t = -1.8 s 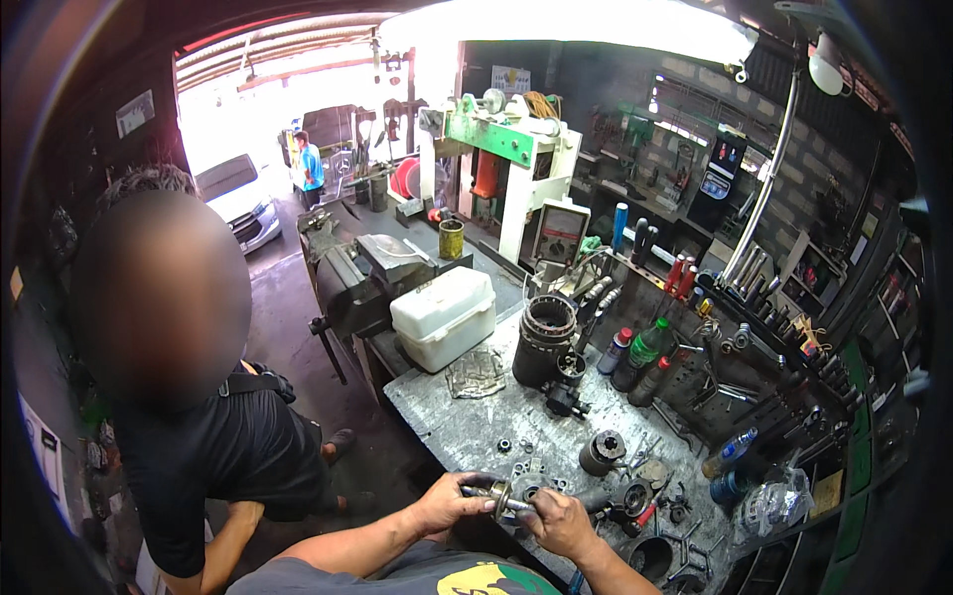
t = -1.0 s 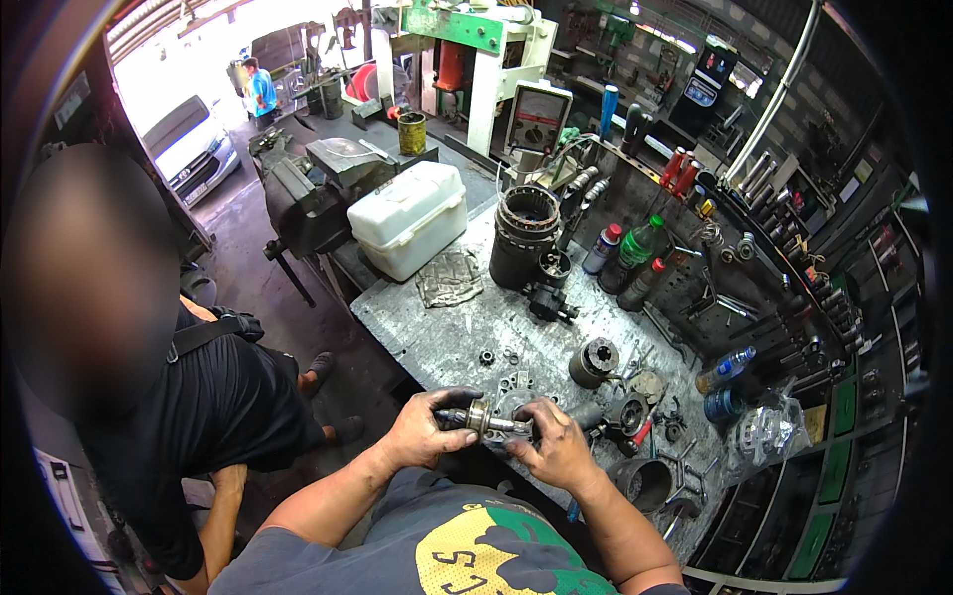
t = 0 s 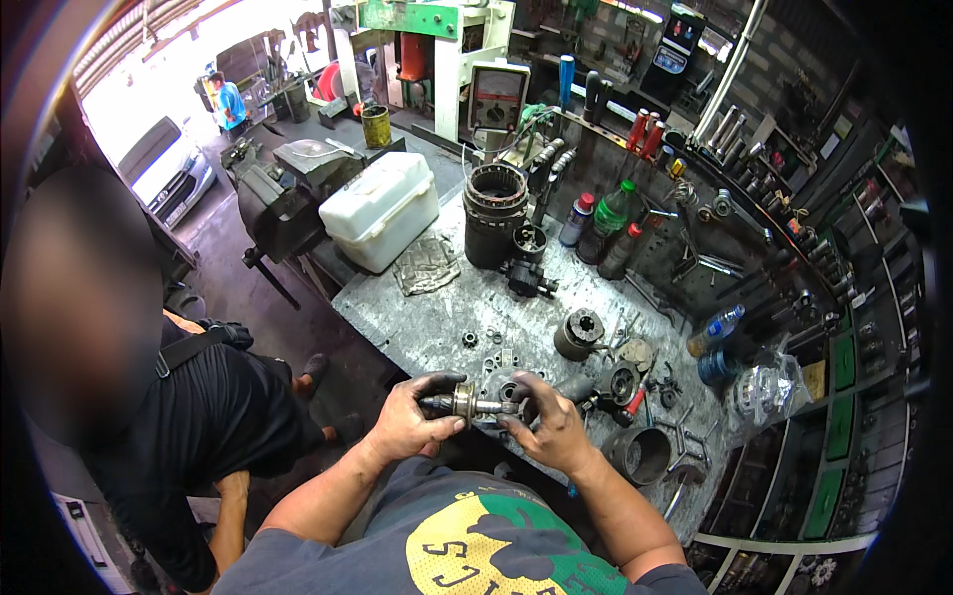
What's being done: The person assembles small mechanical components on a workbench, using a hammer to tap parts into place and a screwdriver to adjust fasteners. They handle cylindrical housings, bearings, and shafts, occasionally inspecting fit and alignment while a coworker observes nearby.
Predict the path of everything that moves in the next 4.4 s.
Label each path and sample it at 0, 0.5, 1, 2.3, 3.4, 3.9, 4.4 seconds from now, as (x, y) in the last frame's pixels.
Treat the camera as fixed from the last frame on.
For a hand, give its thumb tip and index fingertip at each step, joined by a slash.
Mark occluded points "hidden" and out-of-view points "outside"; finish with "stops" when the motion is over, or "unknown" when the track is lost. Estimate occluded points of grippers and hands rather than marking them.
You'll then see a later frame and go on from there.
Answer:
steel shaft with round bearing: (466, 403) (462, 392) (473, 413) (488, 410) stops
left hand: (460, 422)/(461, 381) (447, 404)/(457, 374) (447, 400)/(473, 406) (460, 402)/(501, 414) (481, 423)/(484, 397) (497, 429)/(467, 393) (493, 431)/(471, 385)
right hand: (503, 421)/(511, 386) (503, 408)/(507, 385) (502, 393)/(499, 389) (503, 386)/(491, 384) (507, 393)/(494, 385) stops

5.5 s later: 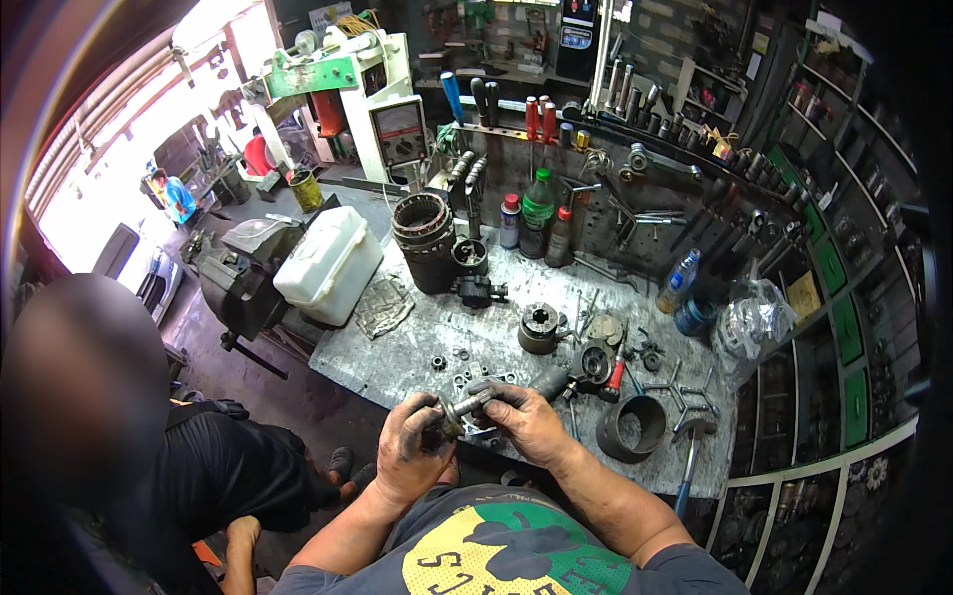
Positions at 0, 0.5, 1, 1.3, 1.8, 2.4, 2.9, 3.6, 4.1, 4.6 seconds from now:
steel shaft with round bearing: (451, 415) (452, 416) (453, 419) (460, 420) (455, 430) (388, 419) (399, 417) (476, 432) (470, 440) (478, 435)
small dark pinion gear: (438, 363) (438, 363) (438, 363) (438, 363) (438, 363) (433, 362) (451, 370) (532, 420) (518, 437) (515, 429)
left hand: (453, 436)/(437, 410) (448, 438)/(441, 416) (448, 435)/(445, 426) (457, 444)/(448, 407) (453, 457)/(447, 412) (383, 429)/(386, 408) (399, 430)/(394, 405) (480, 452)/(468, 413) (469, 454)/(468, 421) (465, 439)/(477, 418)
right hand: (483, 406)/(468, 394) (485, 409)/(472, 394) (489, 415)/(481, 396) (494, 428)/(494, 404) (485, 430)/(491, 427) (447, 368)/(436, 362) (458, 382)/(448, 361) (530, 438)/(524, 407) (521, 454)/(513, 423) (508, 458)/(510, 412)

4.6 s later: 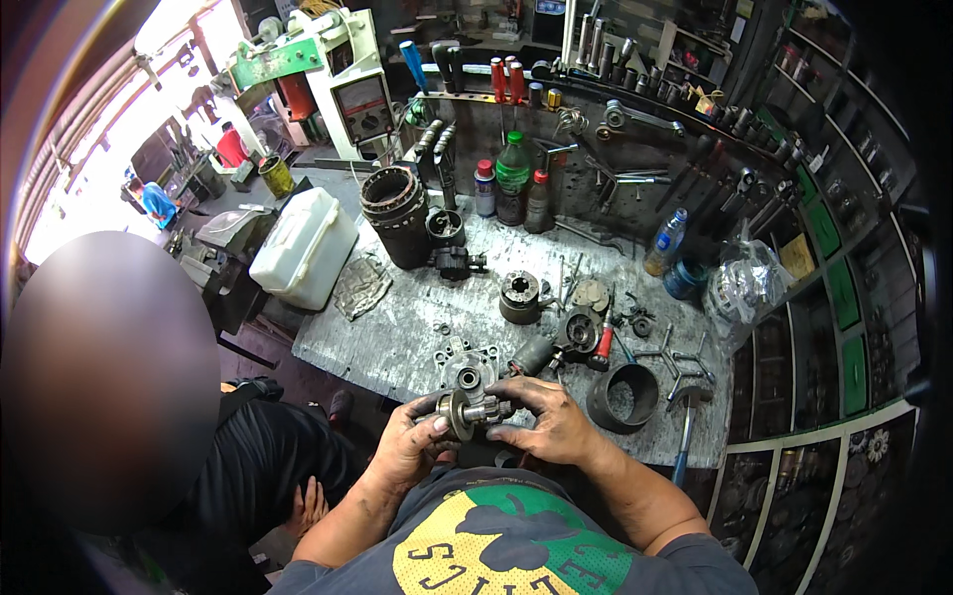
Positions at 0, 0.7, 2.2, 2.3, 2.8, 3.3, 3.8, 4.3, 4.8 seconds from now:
steel shaft with round bearing: (459, 415) (458, 411) (462, 420) (461, 418) (450, 418) (450, 409) (459, 412) (433, 418) (397, 430)
small dark pinion gear: (493, 409) (497, 402) hidden (501, 414) (476, 409) (467, 386) (469, 375) (485, 293) (443, 305)
left hand: (443, 421)/(457, 397) (442, 417)/(458, 396) (461, 444)/(459, 396) (459, 440)/(459, 396) (428, 430)/(463, 398) (418, 411)/(452, 409) (424, 413)/(469, 405) (407, 426)/(444, 414) (373, 437)/(406, 423)
right hand: (491, 438)/(489, 390) (493, 426)/(492, 388) (489, 419)/(492, 421) (488, 423)/(488, 409) (462, 430)/(462, 394) (450, 410)/(455, 379) (455, 391)/(461, 376) (472, 312)/(478, 279) (436, 318)/(442, 294)

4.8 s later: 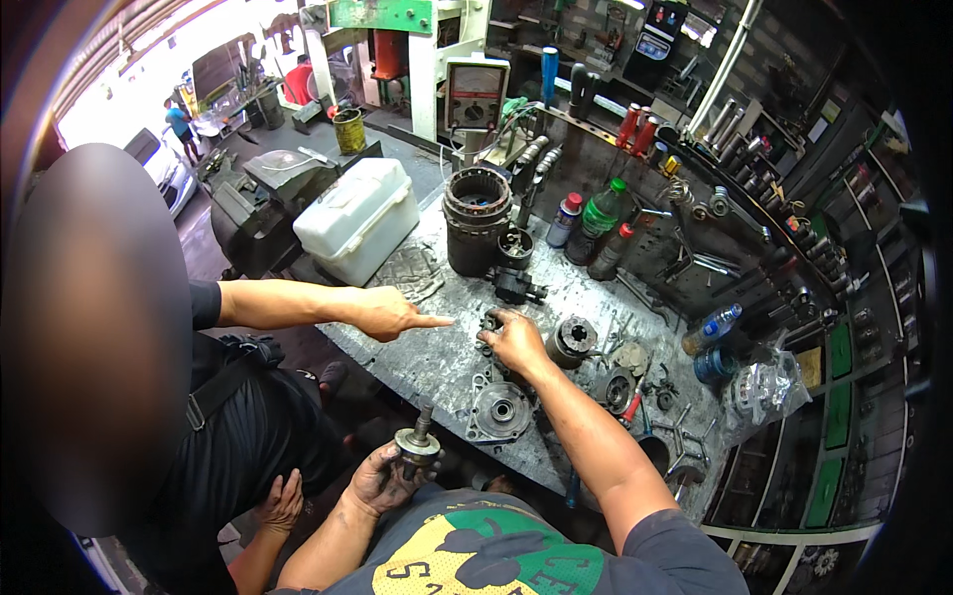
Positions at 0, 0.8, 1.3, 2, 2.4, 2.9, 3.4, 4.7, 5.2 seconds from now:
steel shaft with round bearing: (417, 443) (419, 441) (419, 440) (450, 433) (451, 433) (452, 431) (447, 430) (473, 436) (493, 438)
small dark pinion gear: (490, 324) (482, 322) (483, 317) (522, 388) (530, 393) (536, 388) (544, 390) (530, 376) (526, 385)
left hand: (392, 446)/(427, 438) (396, 445)/(428, 432) (395, 446)/(426, 432) (427, 431)/(457, 428) (427, 434)/(459, 433) (439, 442)/(455, 424) (439, 444)/(451, 423) (479, 469)/(486, 391) (498, 468)/(510, 394)
right hand: (480, 336)/(491, 313) (503, 341)/(493, 321) (481, 331)/(484, 313) (524, 402)/(521, 382) (533, 403)/(527, 385) (527, 407)/(533, 380) (534, 406)/(544, 376) (531, 381)/(532, 359) (527, 388)/(524, 367)

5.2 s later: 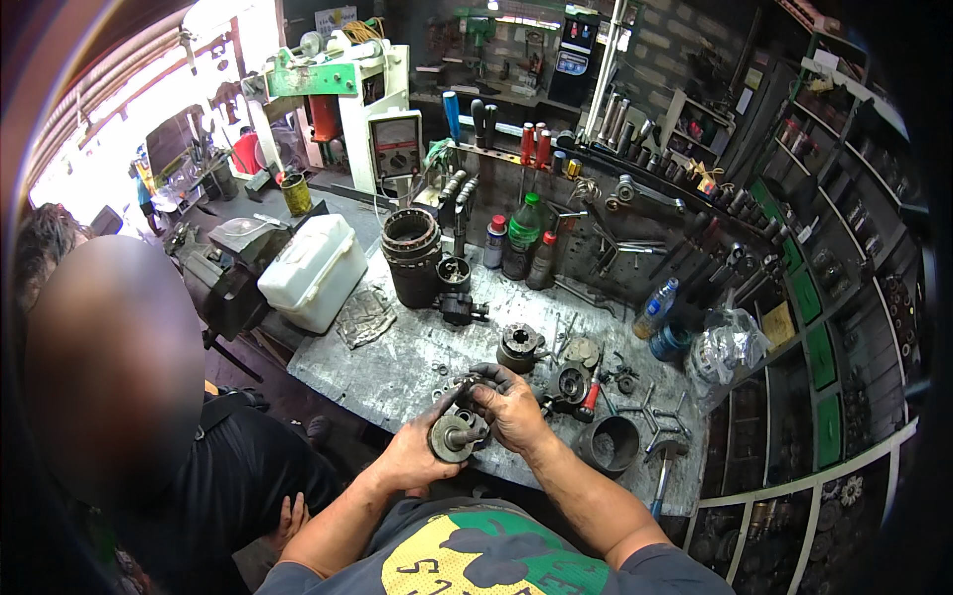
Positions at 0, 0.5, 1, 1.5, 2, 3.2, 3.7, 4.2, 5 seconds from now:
steel shaft with round bearing: (453, 437) (469, 438) (477, 442) (484, 442) (455, 416) (391, 423) (375, 439) (396, 416) (406, 410)
small dark pinion gear: (474, 385) (471, 381) (474, 384) (481, 384) (511, 385) (482, 378) (451, 344) (456, 351) (431, 347)
left hand: (462, 463)/(461, 396) (476, 461)/(473, 390) (483, 465)/(482, 392) (490, 464)/(490, 390) (475, 444)/(468, 404) (402, 435)/(404, 418) (392, 452)/(385, 437) (405, 431)/(391, 418) (414, 425)/(398, 397)
right hand: (474, 387)/(470, 371) (488, 383)/(463, 377) (495, 382)/(464, 381) (504, 384)/(472, 379) (528, 382)/(509, 375) (472, 389)/(475, 368) (456, 356)/(454, 350) (481, 389)/(480, 367) (438, 360)/(438, 355)

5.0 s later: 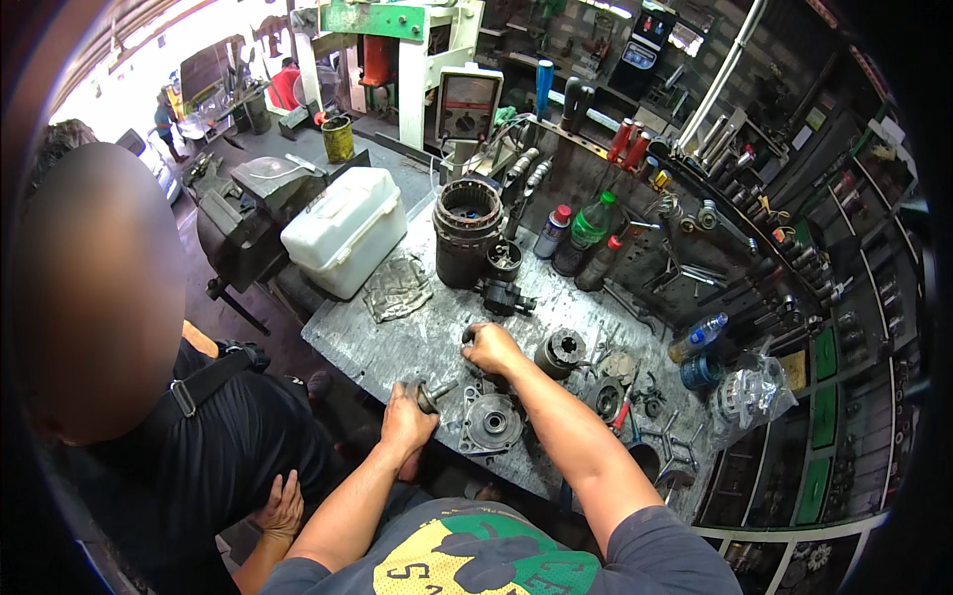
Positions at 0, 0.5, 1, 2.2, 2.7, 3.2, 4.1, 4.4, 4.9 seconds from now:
steel shaft with round bearing: (427, 397) (425, 397) (420, 393) (491, 451) (512, 461) (509, 459) (530, 454) stops
small dark pinion gear: (469, 336) (485, 336) (507, 345) (507, 345) hidden hidden hidden hidden hidden
left hand: (433, 415)/(420, 381) (429, 413)/(417, 381) (431, 409)/(417, 393) (490, 468)/(487, 421) (503, 476)/(518, 430) (504, 474)/(523, 429) (534, 467)/(526, 463) (530, 466)/(532, 464) (519, 460)/(536, 463)
right hand: (470, 348)/(469, 342) (477, 345)/(478, 331) (520, 377)/(519, 363) (523, 450)/(517, 431) (542, 469)/(540, 452) (541, 470)/(542, 450) (562, 427)/(547, 416) stops

